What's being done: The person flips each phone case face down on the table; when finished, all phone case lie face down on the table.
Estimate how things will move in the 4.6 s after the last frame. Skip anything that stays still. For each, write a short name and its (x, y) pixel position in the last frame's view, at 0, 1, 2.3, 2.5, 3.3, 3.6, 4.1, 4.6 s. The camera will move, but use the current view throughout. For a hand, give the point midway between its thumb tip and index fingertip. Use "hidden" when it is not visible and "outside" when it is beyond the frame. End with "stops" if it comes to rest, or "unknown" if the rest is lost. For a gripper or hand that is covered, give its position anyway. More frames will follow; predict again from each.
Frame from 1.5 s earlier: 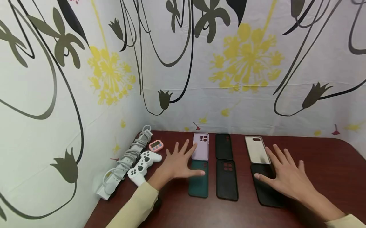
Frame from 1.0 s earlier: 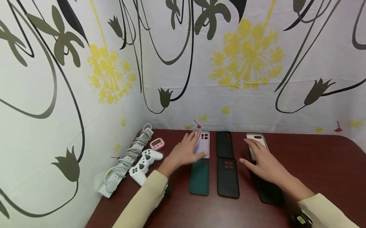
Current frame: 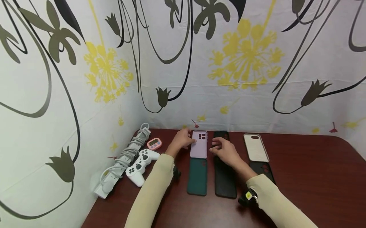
left hand: (197, 136) (196, 138) (196, 135) (196, 135) (203, 132) (204, 132) (204, 134) (206, 134)
right hand: (215, 144) (209, 148) (207, 142) (205, 145) (204, 145) (205, 141) stops

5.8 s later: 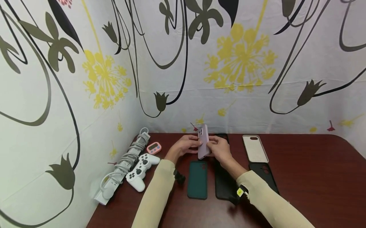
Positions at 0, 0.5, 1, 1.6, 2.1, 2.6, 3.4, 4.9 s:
lilac phone case: (204, 141) (202, 143) (200, 145) stops
left hand: (204, 140) (200, 140) (197, 141) (196, 143) (195, 143) (207, 136) (219, 142) (223, 136)
right hand: (211, 141) (212, 142) (210, 147) (210, 151) (209, 147) (228, 140) (233, 144) (231, 140)

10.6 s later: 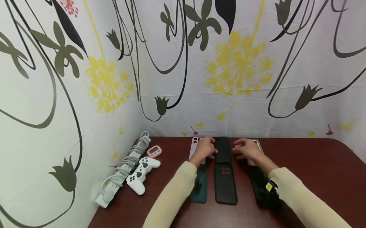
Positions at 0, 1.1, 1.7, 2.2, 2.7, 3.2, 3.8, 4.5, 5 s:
beige phone case: (256, 151) (255, 151) (255, 151) (254, 151) (253, 151) (254, 150) (257, 148) (259, 147) (262, 146)
left hand: (220, 146) (249, 147) (251, 146) (250, 147) (251, 144) (251, 139) (254, 135) (261, 136) (261, 141)
right hand: (237, 146) (269, 146) (267, 147) (265, 146) (263, 144) (261, 144) (260, 145) (263, 141) (267, 141)

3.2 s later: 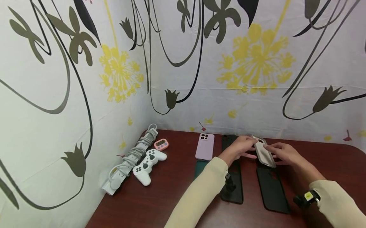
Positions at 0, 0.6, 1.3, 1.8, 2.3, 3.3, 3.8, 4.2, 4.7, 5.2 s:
beige phone case: (264, 152) (267, 150) (270, 149) (273, 149) (273, 147) (266, 144) (263, 147) (263, 148) stops
left hand: (262, 140) (266, 137) (272, 138) (272, 143) (271, 143) (262, 144) (259, 145) (258, 146) (258, 148) (257, 150)
right hand: (272, 146) (270, 147) (274, 143) (279, 143) (278, 141) (279, 141) (275, 147) (274, 149) (274, 151) (273, 152)

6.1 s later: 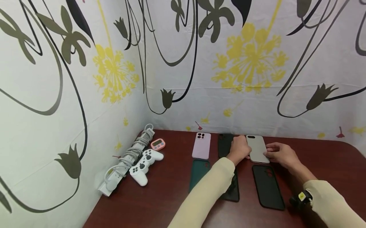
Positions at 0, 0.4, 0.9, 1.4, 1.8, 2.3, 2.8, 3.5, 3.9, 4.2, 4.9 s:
left hand: (251, 149) (261, 148) (260, 163) (262, 177) (265, 177) (268, 176) (266, 174) (271, 175) (274, 176) (275, 174) (270, 175)
right hand: (269, 149) (277, 153) (281, 168) (278, 174) (279, 177) (279, 178) (280, 178) (286, 174) (287, 169) (283, 167) (277, 169)

